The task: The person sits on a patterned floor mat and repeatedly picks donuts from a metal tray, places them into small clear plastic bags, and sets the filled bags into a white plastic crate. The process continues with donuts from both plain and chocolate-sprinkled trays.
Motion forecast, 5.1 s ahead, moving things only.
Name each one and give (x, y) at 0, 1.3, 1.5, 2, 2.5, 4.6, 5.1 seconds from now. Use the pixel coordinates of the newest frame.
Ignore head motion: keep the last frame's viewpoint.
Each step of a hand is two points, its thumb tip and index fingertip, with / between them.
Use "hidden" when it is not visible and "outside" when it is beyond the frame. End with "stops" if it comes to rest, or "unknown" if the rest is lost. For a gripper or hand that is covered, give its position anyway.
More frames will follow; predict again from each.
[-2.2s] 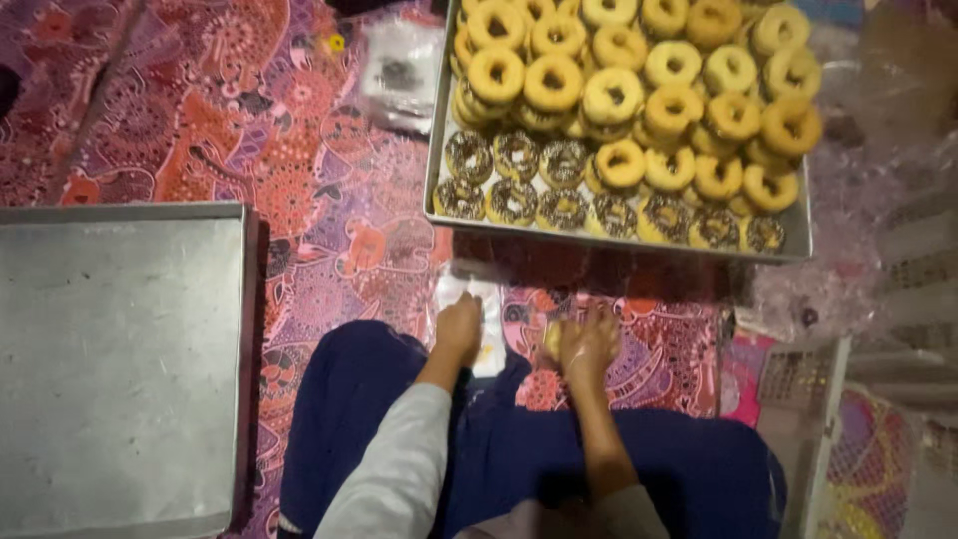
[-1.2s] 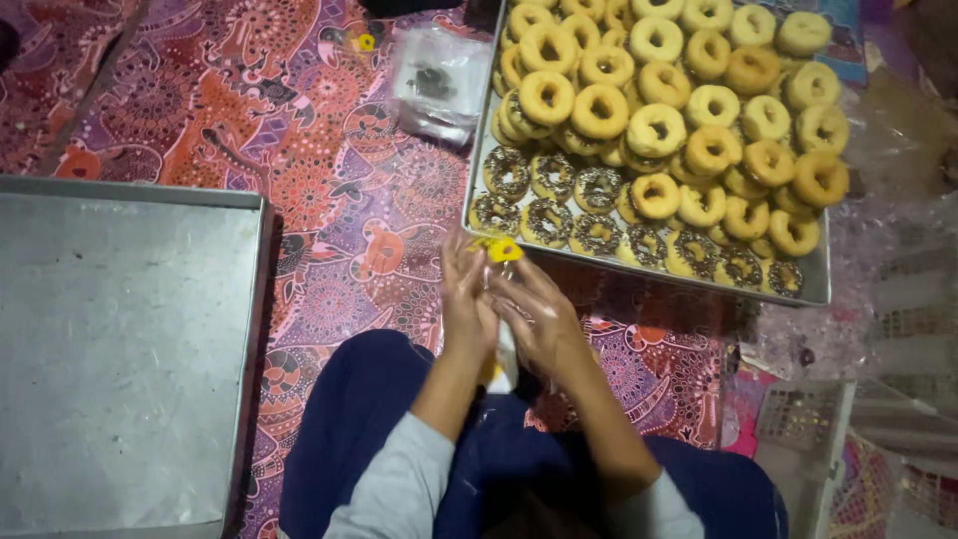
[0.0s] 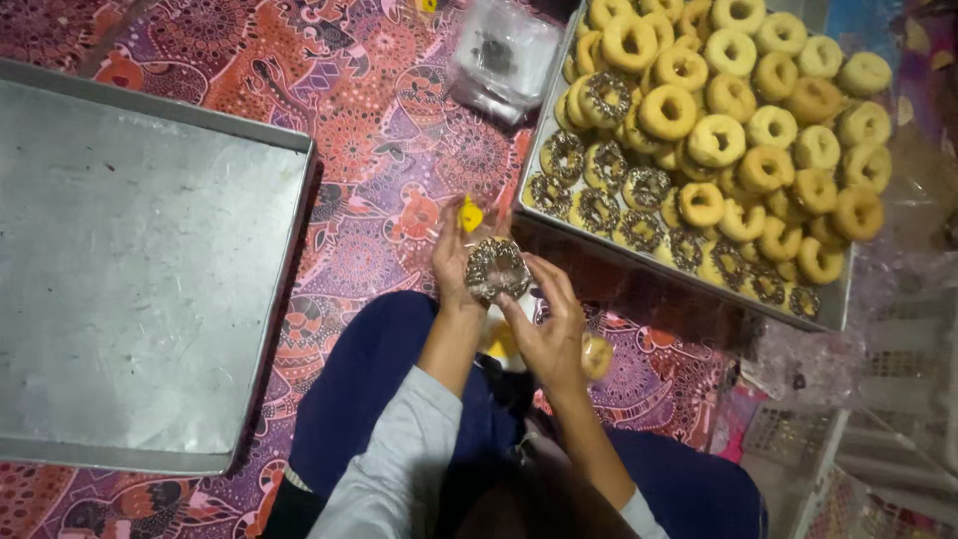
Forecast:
donut sealed in clear bag: (594, 356) (594, 356) (594, 356) (594, 356) (594, 356) (603, 363) outside
chocolate-sprinkled donut: (495, 269) (473, 430) (469, 462) (469, 447) (469, 434) (637, 365) outside
clear plastic bag with yellow logo: (482, 243) (509, 422) (472, 453) (469, 451) (471, 425) (639, 366) outside
left hand: (443, 215)/(461, 203) (486, 400)/(491, 391) (438, 384)/(443, 385) (443, 386)/(443, 373) (424, 390)/(408, 366) (589, 347)/(580, 339) (547, 306)/(540, 284)
right hand: (500, 301)/(528, 252) (503, 385)/(497, 358) (480, 399)/(481, 385) (461, 388)/(455, 360) (464, 398)/(455, 371) (614, 350)/(609, 337) outside

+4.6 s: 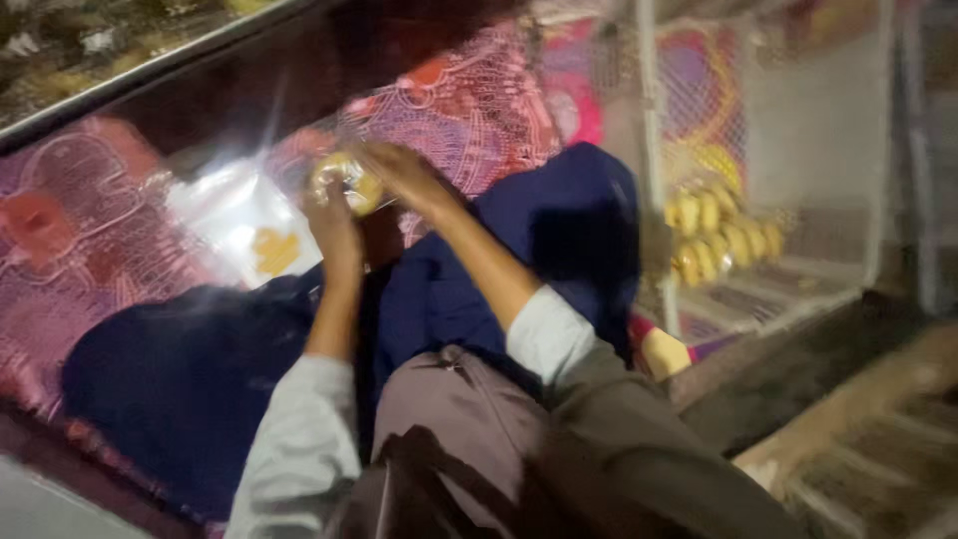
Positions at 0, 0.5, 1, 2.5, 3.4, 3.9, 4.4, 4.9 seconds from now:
donut sealed in clear bag: (350, 189) (767, 159) (743, 197) (763, 197) (763, 197) (712, 189) (736, 198) (736, 198)
chocolate-sprinkled donut: (341, 177) (800, 139) (764, 189) (787, 195) (787, 195) (730, 185) (755, 198) (761, 187)
clear plastic bag with yellow logo: (341, 177) (800, 139) (767, 188) (789, 194) (789, 194) (731, 184) (756, 197) (761, 185)
clear plastic bag with yellow logo: hidden (224, 217) (213, 228) (302, 215) (413, 200) (324, 214) (310, 227) (310, 218)
left hand: (334, 181)/(334, 175) (255, 186)/(219, 173) (208, 223)/(197, 220) (282, 200)/(282, 196) (374, 152)/(359, 146) (256, 178)/(272, 177) (248, 185)/(264, 183) (249, 184)/(267, 184)
right hand: (355, 161)/(353, 146) (765, 158)/(814, 121) (727, 204)/(787, 175) (329, 209)/(321, 190) (596, 177)/(590, 158) (725, 186)/(740, 165) (718, 228)/(718, 209) (774, 166)/(772, 174)

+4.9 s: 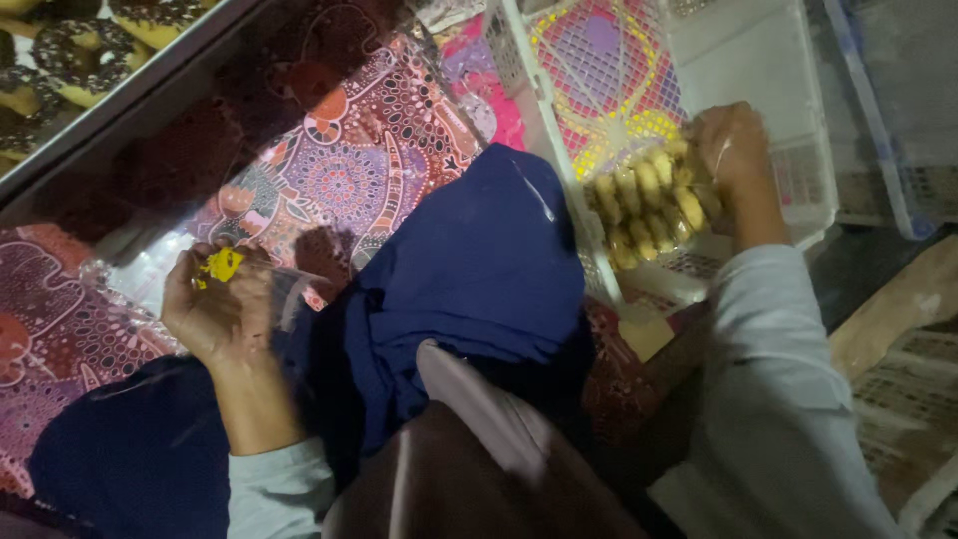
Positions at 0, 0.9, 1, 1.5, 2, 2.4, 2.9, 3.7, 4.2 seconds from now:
clear plastic bag with yellow logo: (249, 279) (108, 309) (38, 297) outside outside outside outside outside outside
left hand: (178, 260)/(196, 256) (52, 296)/(63, 285) outside outside outside (180, 474)/(25, 489) outside outside outside
right hand: (708, 119)/(710, 127) (150, 306)/(127, 298) (54, 169)/(63, 153) outside (57, 364)/outside (103, 427)/(34, 374) outside (94, 524)/(40, 513) (198, 513)/(183, 492)

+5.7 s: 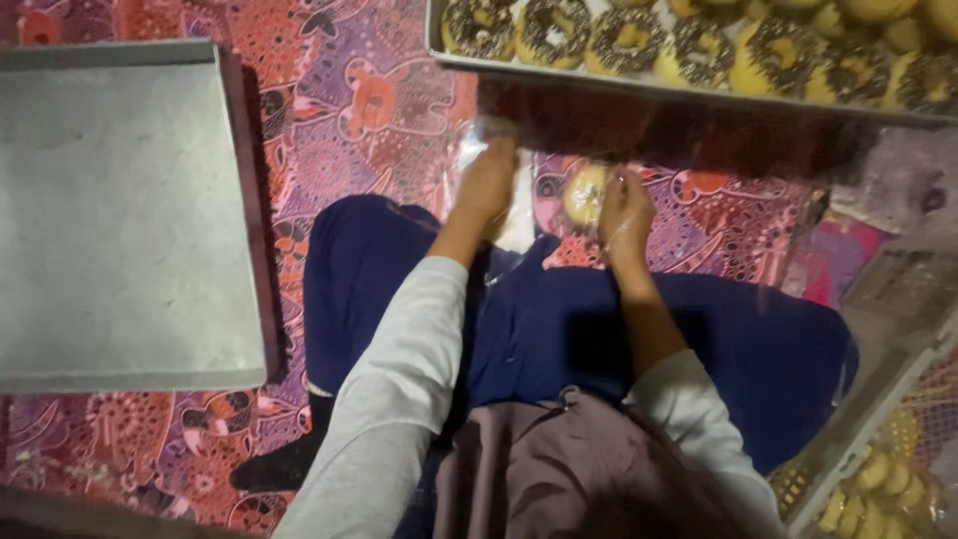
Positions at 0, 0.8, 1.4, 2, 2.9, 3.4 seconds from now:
chocolate-sprinkled donut: (590, 196) (600, 215) stops
clear plastic bag with yellow logo: (590, 196) (600, 215) stops
chocolate-sprinkled donut: hidden hidden outside (426, 156) (355, 341) (383, 317)
clear plastic bag with yellow logo: (494, 187) (517, 191) (399, 118) (399, 132) (366, 313) (394, 296)
left hand: (506, 164)/(512, 142) (516, 173)/(516, 160) (350, 86)/(360, 83) (323, 106)/(347, 69) (340, 295)/(354, 284) (360, 306)/(365, 290)
right hand: (610, 178)/(614, 171) (540, 192)/(533, 157) outside (445, 191)/(451, 121) (376, 316)/(377, 305) (420, 254)/(407, 222)

